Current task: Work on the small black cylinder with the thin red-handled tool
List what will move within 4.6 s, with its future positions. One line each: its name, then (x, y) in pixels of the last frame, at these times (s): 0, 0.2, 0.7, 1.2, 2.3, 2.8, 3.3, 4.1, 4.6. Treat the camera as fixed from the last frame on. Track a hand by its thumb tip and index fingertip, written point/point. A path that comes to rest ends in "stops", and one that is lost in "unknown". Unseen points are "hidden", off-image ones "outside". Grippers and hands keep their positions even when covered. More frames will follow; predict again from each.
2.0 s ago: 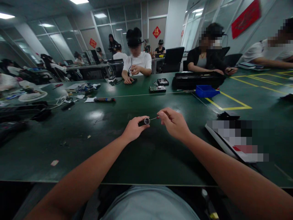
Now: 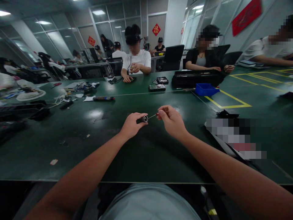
left hand: (147, 123)/(148, 115) (147, 123)/(148, 115) (146, 123)/(148, 114) (147, 124)/(148, 115) (147, 127)/(148, 119) (147, 127)/(149, 119) (147, 127)/(149, 119) (146, 125)/(146, 117) (146, 117)/(145, 116)

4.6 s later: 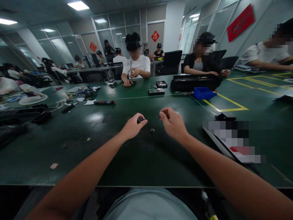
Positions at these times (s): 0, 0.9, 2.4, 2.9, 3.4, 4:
small black cylinder: (140, 120) (132, 118) hidden hidden hidden (117, 122)
small metal ring: (152, 130) (136, 120) hidden hidden hidden hidden
left hand: (146, 120)/(145, 120) (136, 117)/(139, 118) unknown

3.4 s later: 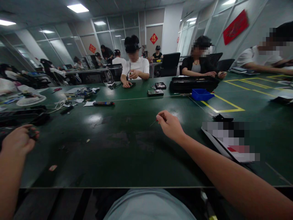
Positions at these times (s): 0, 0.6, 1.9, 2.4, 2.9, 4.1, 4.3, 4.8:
small black cylinder: hidden (116, 124) (142, 124) stops

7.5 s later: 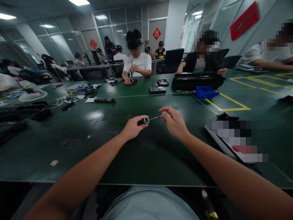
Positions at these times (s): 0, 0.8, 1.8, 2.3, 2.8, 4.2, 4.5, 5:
small black cylinder: (144, 122) (145, 123) (144, 122) (144, 122) (144, 122) (145, 125) (144, 124) (140, 115)
left hand: (147, 125)/(149, 117) (148, 126)/(150, 117) (147, 126)/(149, 117) (147, 126)/(149, 118) (147, 126)/(149, 118) (148, 128)/(150, 120) (147, 127)/(149, 120) (145, 117)/(144, 112)
right hand: (163, 111)/(159, 113) (166, 107)/(165, 112) (163, 109)/(162, 112) (159, 113)/(160, 116) (162, 111)/(159, 114) (161, 111)/(160, 114) (162, 111)/(160, 114) (165, 109)/(163, 112)

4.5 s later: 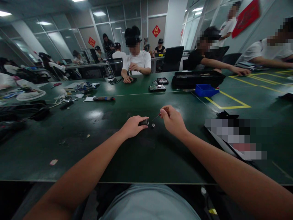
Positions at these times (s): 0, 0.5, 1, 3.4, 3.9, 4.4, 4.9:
small black cylinder: (144, 123) (140, 114) (152, 122) hidden hidden hidden (81, 111)
left hand: (147, 126)/(149, 118) (144, 115)/(144, 110) (155, 125)/(156, 122) unknown
right hand: (162, 110)/(160, 112) (165, 108)/(163, 110) (166, 106)/(165, 109) (162, 108)/(161, 111) (162, 109)/(160, 112) stops

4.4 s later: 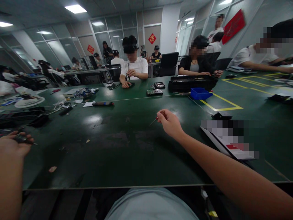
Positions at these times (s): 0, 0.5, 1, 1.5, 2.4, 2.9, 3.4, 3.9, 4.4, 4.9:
small black cylinder: hidden (81, 116) (131, 119) (143, 125) stops

